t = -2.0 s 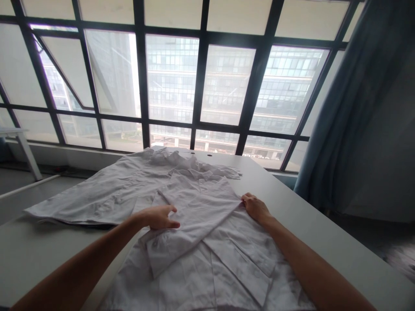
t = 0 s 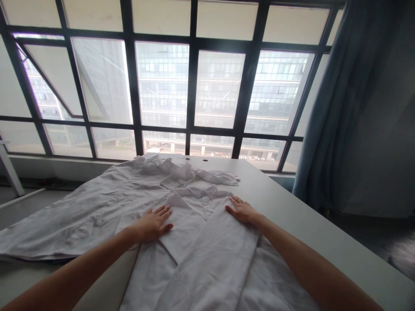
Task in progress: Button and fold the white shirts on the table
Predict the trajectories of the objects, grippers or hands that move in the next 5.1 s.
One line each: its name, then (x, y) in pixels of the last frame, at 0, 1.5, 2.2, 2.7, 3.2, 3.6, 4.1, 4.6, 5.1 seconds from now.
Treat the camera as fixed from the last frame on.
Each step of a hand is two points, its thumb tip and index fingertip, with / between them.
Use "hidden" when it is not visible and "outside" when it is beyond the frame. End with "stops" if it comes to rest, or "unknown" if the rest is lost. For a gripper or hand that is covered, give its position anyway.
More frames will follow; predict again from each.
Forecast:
white long-sleeved shirt: (202, 263) (201, 225) (200, 239) (199, 237) (204, 246) (225, 253) (230, 258) (225, 259) (214, 254)
right hand: (226, 206)/(230, 197) (224, 170)/(232, 162) (234, 222)/(236, 212) (246, 226)/(250, 213) (252, 228)/(252, 225) (261, 232)/(261, 230) (259, 249)/(265, 245) (247, 248)/(237, 235) (223, 278)/(214, 244)

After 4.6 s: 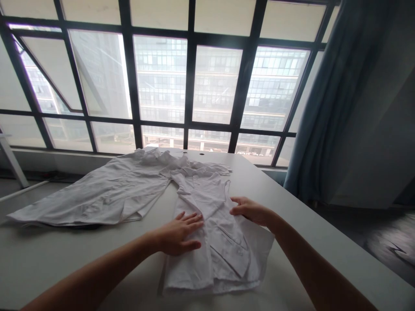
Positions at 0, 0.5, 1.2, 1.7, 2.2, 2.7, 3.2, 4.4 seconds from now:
white long-sleeved shirt: (211, 225) (203, 223) (201, 222) (202, 236) (199, 229) (198, 225) stops
left hand: (201, 246)/(206, 223) (199, 259)/(207, 226) (192, 236)/(197, 217) (178, 223)/(185, 219) (181, 194)/(181, 194) (191, 192)/(188, 190) (184, 175)/(181, 176) (182, 174)/(178, 175)
right hand: (228, 216)/(222, 209) (208, 239)/(204, 218) (200, 247)/(195, 224) (203, 279)/(196, 256) (196, 250)/(195, 239) (197, 246)/(195, 236) (203, 231)/(197, 223) (205, 230)/(201, 227)

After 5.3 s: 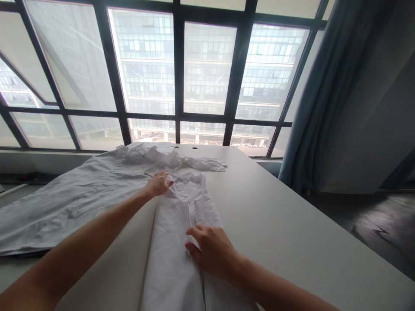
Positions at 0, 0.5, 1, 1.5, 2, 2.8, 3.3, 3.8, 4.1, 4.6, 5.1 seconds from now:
white long-sleeved shirt: (187, 235) (189, 241) (187, 243) (187, 240) (187, 238) (186, 243) (185, 237) (187, 227) (185, 228) (185, 242) (185, 241)
left hand: (173, 183)/(170, 176) (175, 201)/(172, 189) (162, 194)/(161, 191) (162, 185)/(159, 184) (165, 181)/(164, 179) (194, 202)/(186, 204) (202, 180)/(193, 178) (200, 167)/(197, 169) (195, 171)/(194, 169) (179, 200)/(181, 199) (181, 203)/(170, 203)
right hand: (189, 246)/(187, 240) (188, 257)/(182, 246) (189, 271)/(181, 258) (191, 270)/(184, 261) (192, 264)/(184, 259) (184, 264)/(178, 257) (182, 270)/(184, 251) (182, 269)/(186, 256) (182, 268)/(185, 257) (177, 267)/(178, 232) (180, 268)/(177, 253)

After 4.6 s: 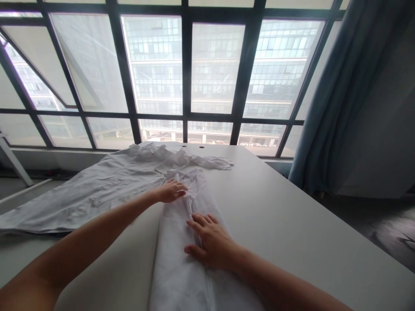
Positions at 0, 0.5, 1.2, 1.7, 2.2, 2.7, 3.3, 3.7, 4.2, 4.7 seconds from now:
white long-sleeved shirt: (191, 232) (191, 231) (193, 233) (193, 232) (192, 233) (192, 232) (191, 229) (190, 222) (190, 222) (190, 226)
left hand: (186, 194)/(188, 194) (188, 196)/(178, 196) (185, 205)/(182, 200) (189, 195)/(184, 198) (194, 194)/(191, 196) (193, 199)/(190, 200) (184, 181)/(183, 183) (177, 178)/(177, 175) (174, 172)/(172, 172) (181, 187)/(179, 181)
right hand: (185, 251)/(185, 222) (187, 252)/(184, 239) unknown

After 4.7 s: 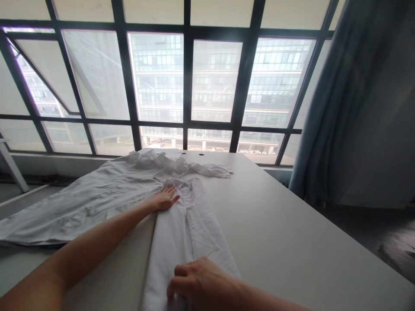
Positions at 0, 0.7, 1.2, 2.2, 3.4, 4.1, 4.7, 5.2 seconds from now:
white long-sleeved shirt: (189, 238) (192, 231) (193, 239) (194, 242) (189, 230) (192, 235) (190, 241) (191, 238)
left hand: (180, 196)/(178, 190) (189, 187)/(183, 179) (190, 200)/(189, 190) outside/(198, 304) (170, 218)/(169, 233) (171, 206)/(163, 214) (195, 273)/(202, 242) (180, 227)/(179, 213)
right hand: (178, 309)/(169, 301) (195, 222)/(194, 203) (193, 218)/(194, 203) (216, 212)/(212, 207) (208, 228)/(214, 234) (214, 211)/(216, 215) (187, 241)/(192, 216) (193, 229)/(202, 212)

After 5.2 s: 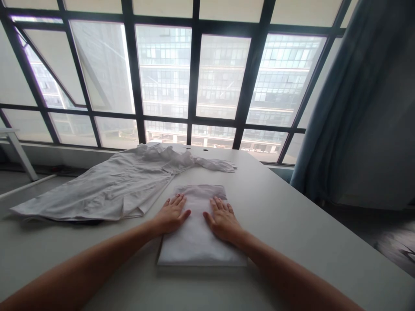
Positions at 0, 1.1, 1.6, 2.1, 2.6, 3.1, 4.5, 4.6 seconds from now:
white long-sleeved shirt: (200, 223) (202, 225) (201, 225) (212, 211) (206, 214) (205, 215) (201, 223) (199, 221)
left hand: (190, 213)/(188, 201) (190, 201)/(193, 192) (192, 203)/(192, 192) unknown
right hand: (203, 214)/(210, 201) (206, 205)/(205, 193) (200, 222)/(196, 206) (207, 211)/(207, 202) (216, 203)/(217, 195) (230, 196)/(232, 192) (204, 211)/(204, 199) (198, 214)/(199, 202)

